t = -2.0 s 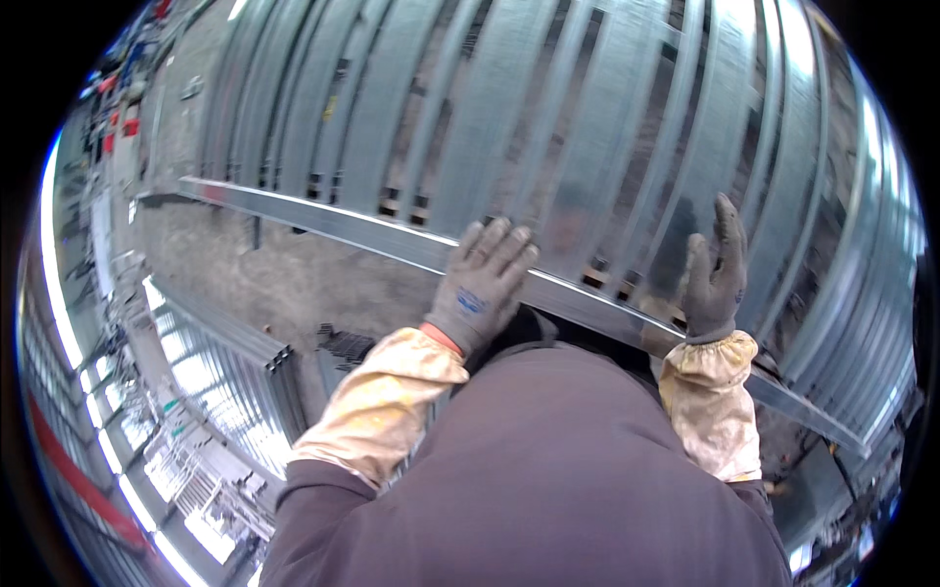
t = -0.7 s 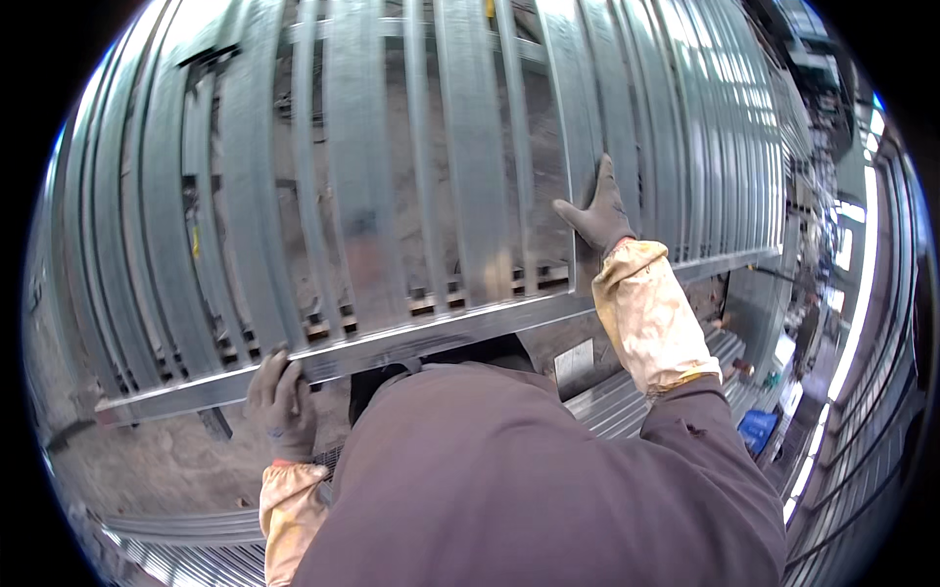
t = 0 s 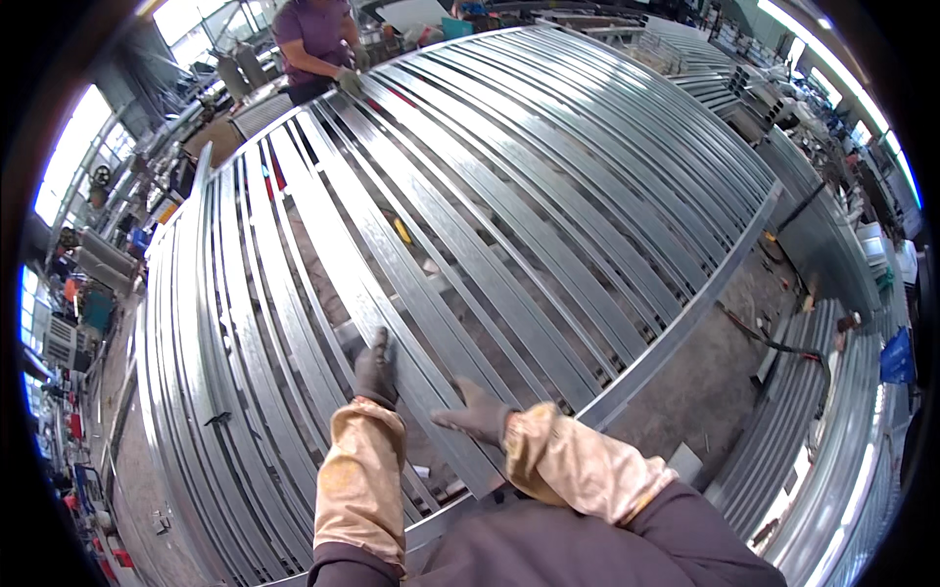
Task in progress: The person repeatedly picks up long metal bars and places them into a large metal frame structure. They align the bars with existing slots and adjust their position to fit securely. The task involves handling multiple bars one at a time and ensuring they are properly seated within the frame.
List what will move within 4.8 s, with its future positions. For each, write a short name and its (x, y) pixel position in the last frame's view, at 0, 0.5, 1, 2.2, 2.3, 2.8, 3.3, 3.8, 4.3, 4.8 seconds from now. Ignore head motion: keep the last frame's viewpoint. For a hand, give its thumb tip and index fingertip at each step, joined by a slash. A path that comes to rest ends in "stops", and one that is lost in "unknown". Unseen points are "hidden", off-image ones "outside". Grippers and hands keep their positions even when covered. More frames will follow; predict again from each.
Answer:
long wide galvanized metal bar: (357, 286) (375, 259) (452, 248) (591, 195) (573, 188) (532, 181) (522, 186) (536, 234) (551, 253) (398, 260)
left hand: (380, 328)/(392, 338) (409, 298)/(409, 297) (540, 331)/(532, 326) (633, 267)/(625, 276) (612, 250)/(603, 261) (562, 214)/(554, 232) (555, 226)/(538, 246) (551, 245)/(542, 244) (497, 436)/(487, 427) (455, 507)/(439, 500)
right hand: (430, 417)/(442, 384) (481, 417)/(513, 393) (621, 440)/(631, 415) (706, 369)/(707, 358) (693, 354)/(694, 345) (652, 306)/(661, 297) (624, 321)/(637, 305) (606, 329)/(618, 316) (603, 320)/(610, 300) (572, 367)/(561, 341)

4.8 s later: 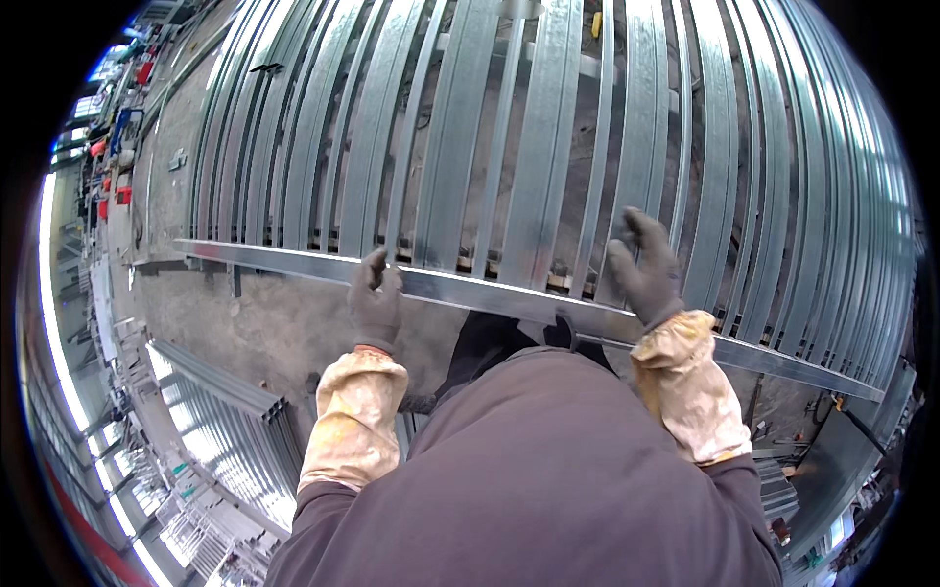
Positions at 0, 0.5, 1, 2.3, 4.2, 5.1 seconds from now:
long wide galvanized metal bar: (555, 76) (520, 39) (526, 31) (542, 38) (391, 23) outside
left hand: (392, 271)/(384, 253) (426, 257)/(416, 220) (427, 258)/(418, 222) (430, 251)/(416, 210) (314, 231)/(308, 233) (261, 77)/(257, 86)
right hand: (613, 245)/(627, 212) (454, 184)/(498, 156) (463, 163)/(501, 158) (482, 152)/(490, 154) (318, 71)/(355, 71) (276, 72)/(280, 76)

